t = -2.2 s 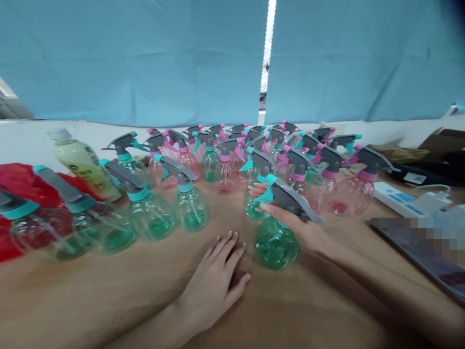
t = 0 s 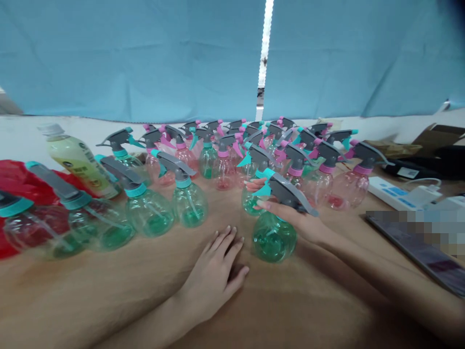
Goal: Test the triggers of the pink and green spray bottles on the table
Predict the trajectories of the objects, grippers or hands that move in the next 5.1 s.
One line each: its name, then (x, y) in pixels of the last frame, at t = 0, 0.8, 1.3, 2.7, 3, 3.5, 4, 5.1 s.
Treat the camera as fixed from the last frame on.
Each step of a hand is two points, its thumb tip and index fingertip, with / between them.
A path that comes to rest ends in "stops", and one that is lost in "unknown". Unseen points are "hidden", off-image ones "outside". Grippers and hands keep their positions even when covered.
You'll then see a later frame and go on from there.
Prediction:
right hand: (260, 204)/(253, 190) (261, 203)/(253, 186) (261, 203)/(255, 191) (264, 201)/(258, 196) (263, 203)/(259, 199) (263, 204)/(254, 187) (264, 206)/(256, 193) (259, 209)/(252, 188)

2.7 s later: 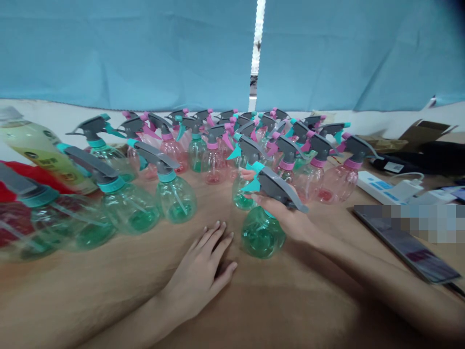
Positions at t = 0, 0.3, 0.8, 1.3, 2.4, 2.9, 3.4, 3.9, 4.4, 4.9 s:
right hand: (252, 197)/(246, 192) (251, 199)/(247, 195) (251, 200)/(242, 182) (252, 202)/(243, 188) (246, 206)/(239, 183) (251, 205)/(252, 202) (261, 209)/(257, 204) (258, 211)/(243, 189) (254, 209)/(239, 183) (257, 213)/(239, 187)

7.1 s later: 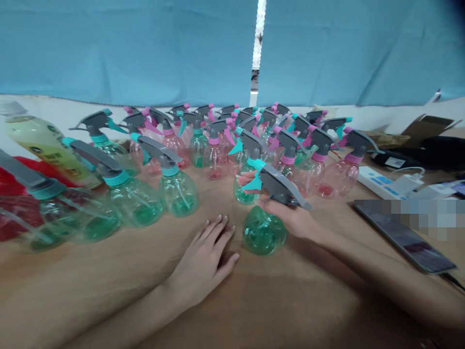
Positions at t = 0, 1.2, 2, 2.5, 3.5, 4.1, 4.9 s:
green spray bottle: (267, 216) (267, 216) (267, 216) (269, 219) (263, 219) (219, 196) (213, 182)
right hand: (256, 203)/(242, 181) (255, 203)/(240, 180) (256, 204)/(244, 185) (258, 205)/(253, 200) (260, 239)/(267, 209) (208, 205)/(227, 185) (207, 190)/(220, 171)

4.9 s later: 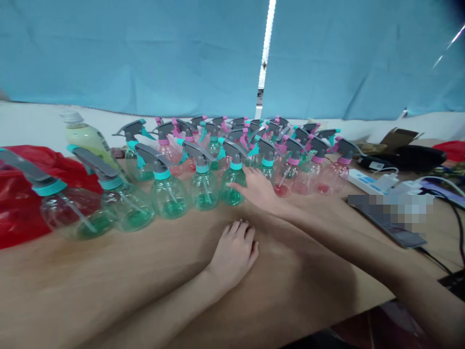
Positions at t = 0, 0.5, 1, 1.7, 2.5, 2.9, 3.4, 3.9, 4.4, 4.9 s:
green spray bottle: (265, 172) (265, 172) (263, 172) (272, 199) (296, 220) (304, 209) (300, 193) (297, 192) (297, 192) (299, 194)
left hand: (254, 242)/(254, 234) (253, 241)/(256, 229) (251, 237)/(256, 225) (265, 233)/(251, 202) (294, 246)/(278, 208) (300, 236)/(288, 201) (271, 237)/(270, 212) (273, 239)/(268, 220) stops
right hand: (230, 184)/(238, 169) (259, 180)/(260, 166) (265, 166)/(274, 161) (268, 196)/(274, 190) (291, 198)/(277, 184) (301, 183)/(292, 182) (289, 175)/(287, 173) (288, 171)/(283, 171) (289, 170)/(295, 180) (290, 174)/(287, 175)

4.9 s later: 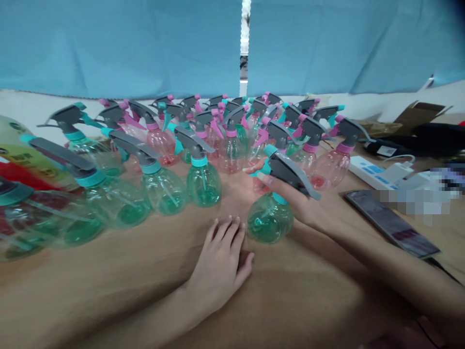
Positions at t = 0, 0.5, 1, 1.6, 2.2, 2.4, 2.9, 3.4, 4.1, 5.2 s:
green spray bottle: (273, 207) (273, 208) (273, 207) (273, 209) (274, 210) (275, 210) (272, 219) (265, 216) (249, 217) (249, 218)
left hand: (250, 253)/(246, 228) (249, 254)/(247, 228) (249, 254)/(248, 230) (245, 250)/(244, 227) (245, 250)/(243, 224) (245, 250)/(243, 224) (243, 252)/(243, 225) (231, 239)/(232, 217) (220, 239)/(233, 218) (224, 239)/(235, 218)
right hand: (260, 180)/(258, 179) (261, 181)/(260, 184) (262, 182)/(260, 186) (260, 185)/(256, 183) (260, 186)/(254, 179) (260, 187)/(256, 181) (253, 202)/(256, 204) (246, 201)/(240, 189) (235, 207)/(227, 193) (232, 201)/(224, 194)

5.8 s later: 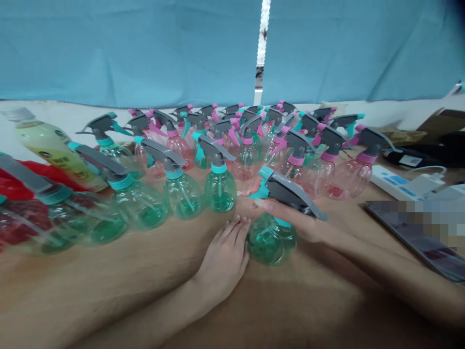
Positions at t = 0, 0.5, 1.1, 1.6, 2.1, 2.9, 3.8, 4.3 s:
right hand: (258, 205)/(251, 201) (263, 199)/(266, 211) (263, 204)/(257, 198) (263, 205)/(256, 194) (263, 208)/(255, 193) (262, 206)/(252, 194) (261, 208)/(272, 212) (263, 206)/(259, 200)

